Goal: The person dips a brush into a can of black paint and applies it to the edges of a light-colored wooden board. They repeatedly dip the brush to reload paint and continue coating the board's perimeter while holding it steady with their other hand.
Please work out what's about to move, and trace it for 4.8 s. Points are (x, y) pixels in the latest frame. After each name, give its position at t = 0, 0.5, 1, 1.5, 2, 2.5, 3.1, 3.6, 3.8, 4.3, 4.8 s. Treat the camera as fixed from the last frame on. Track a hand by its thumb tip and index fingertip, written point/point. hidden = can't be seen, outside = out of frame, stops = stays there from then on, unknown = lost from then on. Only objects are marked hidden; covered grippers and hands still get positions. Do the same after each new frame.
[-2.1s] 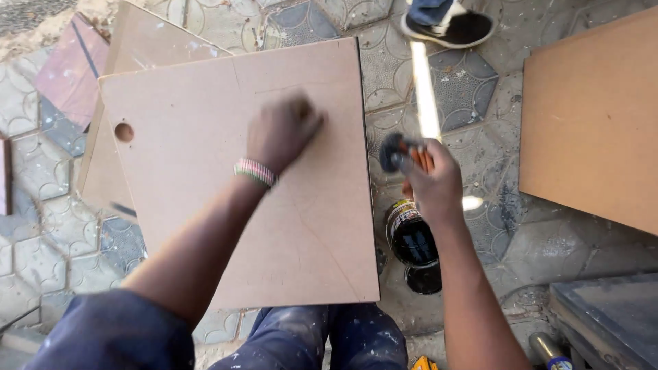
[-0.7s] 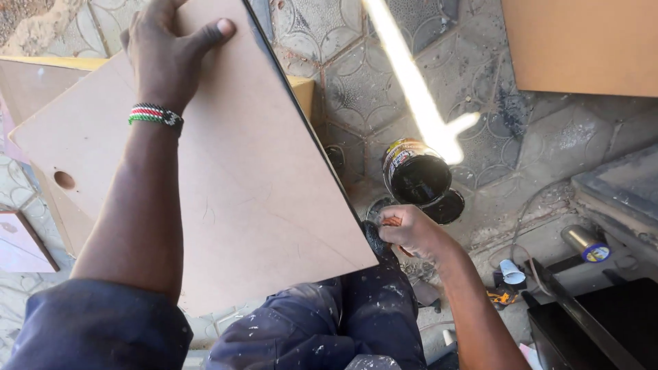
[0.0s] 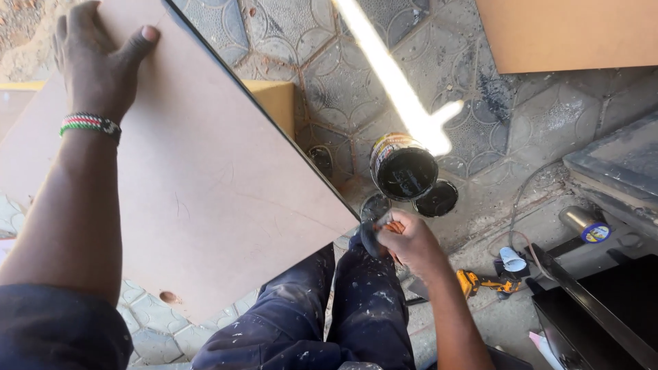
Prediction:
light-colored wooden board with two round holes: (164, 154) (184, 168) (205, 169) (197, 195) stops
black paint pad with orange cloth grip: (375, 236) (342, 265) (306, 174) (371, 140) (438, 175) (404, 174) (404, 163) (400, 170) (393, 173) stops
left hand: (154, 30)/(102, 7) (136, 82)/(60, 62) (107, 104)/(61, 126) (284, 193)/(278, 174) (358, 218)/(348, 210) (384, 222)/(393, 208) (402, 211)/(394, 188) (398, 210)/(387, 200) (398, 210)/(388, 199) (401, 210)/(390, 202) (393, 217)/(387, 208)
right hand: (378, 236)/(379, 236) (345, 266)/(341, 264) (313, 177)/(318, 173) (381, 141)/(373, 133) (444, 175)/(449, 170) (406, 165)/(413, 161) (406, 155)/(400, 156) (404, 168)/(404, 169) (396, 167)/(394, 163) (399, 164)/(398, 169) (392, 168)/(390, 168)

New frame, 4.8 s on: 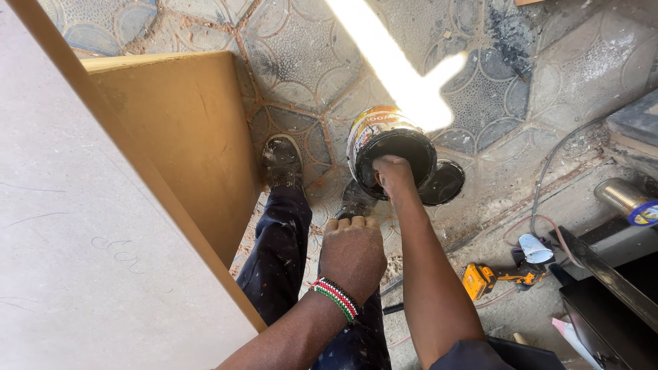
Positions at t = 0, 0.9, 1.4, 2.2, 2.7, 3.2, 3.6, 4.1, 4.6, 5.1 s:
light-colored wooden board with two round holes: (87, 231) (87, 231) (76, 240) (86, 237) (81, 235) (90, 245) (59, 235) (57, 245) (69, 236) (77, 234)
black paint pad with orange cloth grip: (376, 173) (305, 185) (129, 34) (245, 281) (278, 295) outside (274, 277) (274, 314) outside outside
left hand: (375, 243)/(367, 229) (67, 177)/(76, 206) (89, 169)/outside (82, 174)/outside (70, 157)/outside (55, 161)/outside (62, 156)/outside (62, 169)/outside (68, 169)/outside (62, 165)/outside
right hand: (374, 163)/(372, 162) (319, 195)/(302, 163) (118, 12)/outside (224, 240)/(232, 229) (262, 274)/(275, 260) outside (274, 273)/(277, 268) (259, 297)/(273, 257) outside outside

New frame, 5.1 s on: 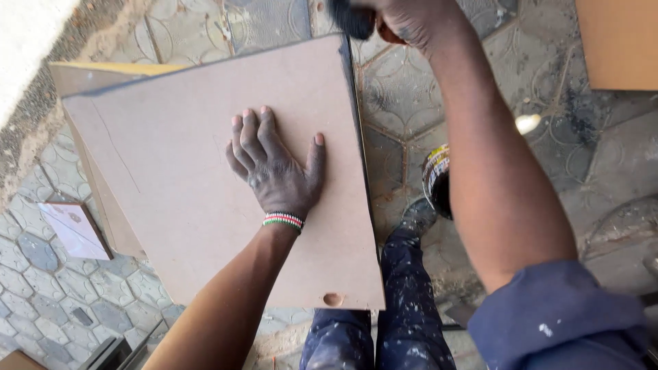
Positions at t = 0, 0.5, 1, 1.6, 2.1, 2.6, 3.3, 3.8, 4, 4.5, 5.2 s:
light-colored wooden board with two round holes: (242, 185) (241, 166) (253, 155) (244, 174) (239, 184) (240, 201) (248, 200) (237, 197) (241, 195) (305, 201) (305, 201)
black paint pad with orange cloth grip: (356, 18) (392, 237) (388, 238) (349, 112) (400, 121) (376, 52) (407, 194) (436, 211) (423, 219) (460, 220) (462, 181)
left hand: (320, 134)/(265, 109) (344, 141)/(282, 106) (348, 143)/(292, 108) (312, 135)/(289, 107) (323, 130)/(289, 104) (334, 136)/(293, 105) (316, 132)/(289, 110) (360, 286)/(377, 311) (361, 288)/(367, 284) (436, 288)/(437, 273) (426, 259)/(416, 242)
right hand: outside/(399, 15) (395, 227)/(396, 216) (392, 230)/(390, 221) (349, 110)/(349, 107) (398, 114)/(406, 125) (374, 23)/(369, 40) (397, 180)/(392, 175) (442, 198)/(425, 187) (425, 204)/(417, 199) (463, 216)/(458, 215) (459, 177)/(454, 173)

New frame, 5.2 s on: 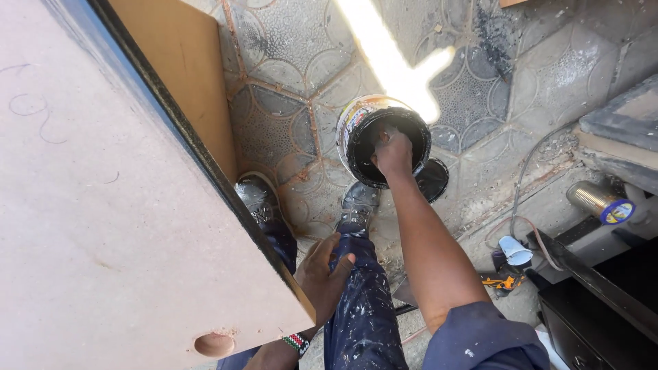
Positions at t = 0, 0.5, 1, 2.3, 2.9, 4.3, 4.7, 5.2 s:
light-colored wooden board with two round holes: (103, 200) (103, 200) (103, 200) (103, 200) (103, 200) outside outside outside
black paint pad with orange cloth grip: (382, 144) (378, 153) (381, 140) (374, 159) (372, 180) (369, 276) (320, 253) (299, 238)
left hand: (352, 253)/(338, 233) (365, 254)/(355, 237) (381, 243)/(367, 221) (376, 247)/(365, 229) (423, 291)/(417, 308) (197, 210)/(173, 270) (207, 212)/(162, 283) (203, 203)/(138, 291)
right hand: (378, 139)/(372, 135) (390, 146)/(387, 144) (376, 137)/(373, 135) (367, 156)/(371, 161) (372, 162)/(371, 166) (377, 267)/(362, 239) (312, 232)/(315, 220) (286, 226)/(282, 212)

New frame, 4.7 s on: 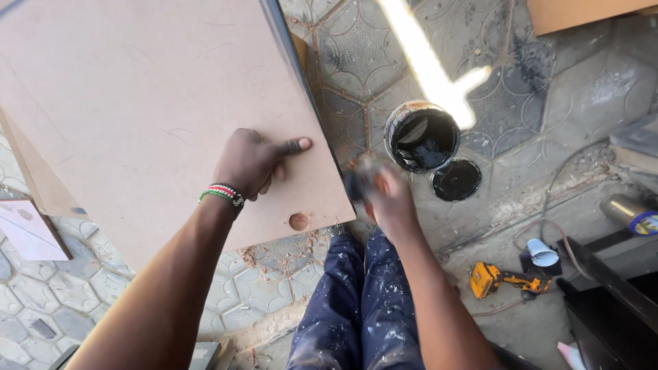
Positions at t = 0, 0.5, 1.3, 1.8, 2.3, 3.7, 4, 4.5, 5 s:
light-colored wooden board with two round holes: (170, 115) (168, 117) (167, 116) (166, 119) (169, 115) (169, 124) (178, 124) (187, 128) (185, 131)
black paint pad with orange cloth grip: (360, 187) (350, 165) (307, 54) (340, 148) (370, 217) (381, 250) (348, 161) outside (350, 100)
left hand: (307, 142)/(281, 175) (307, 136)/(274, 173) (291, 114)/(259, 169) (291, 116)/(263, 171) (290, 115)/(262, 171) (284, 108)/(261, 166) (275, 107)/(267, 164) (281, 115)/(275, 170) (283, 115)/(276, 172)
right hand: (357, 173)/(359, 167) (344, 156)/(342, 151) (299, 47)/(303, 47) (344, 133)/(347, 121) (372, 219)/(364, 218) (380, 239)/(380, 222) (363, 160)/(351, 150) outside (352, 96)/(354, 93)

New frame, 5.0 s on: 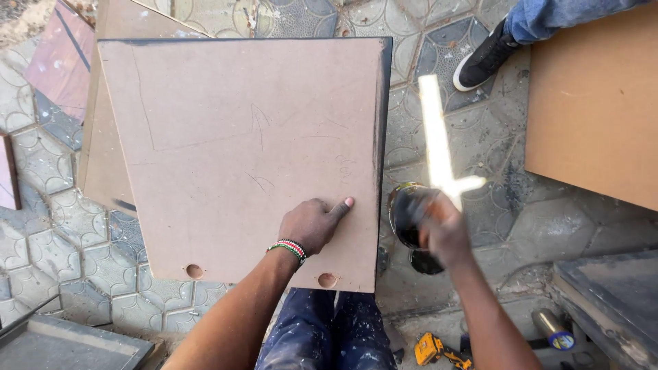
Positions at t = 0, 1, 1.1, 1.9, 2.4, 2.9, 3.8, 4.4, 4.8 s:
light-colored wooden board with two round holes: (252, 170) (251, 169) (249, 168) (250, 171) (247, 175) (255, 182) (240, 174) (205, 169) (218, 157)
black paint pad with orange cloth grip: (411, 212) (398, 104) (397, 118) (405, 213) (384, 305) (403, 306) (312, 304) (357, 280) (408, 270)
left hand: (352, 200)/(329, 239) (352, 200)/(324, 235) (353, 199)/(324, 234) (353, 196)/(327, 232) (354, 200)/(326, 234) (328, 216)/(321, 245) (241, 287)/(241, 286) (288, 273)/(295, 278) (324, 264)/(344, 271)
right hand: (415, 212)/(415, 207) (392, 108)/(384, 96) (388, 117)/(382, 110) (402, 223)/(398, 210) (394, 303)/(389, 294) (413, 309)/(411, 302) (311, 287)/(333, 261) (367, 275)/(373, 253) (417, 273)/(420, 272)

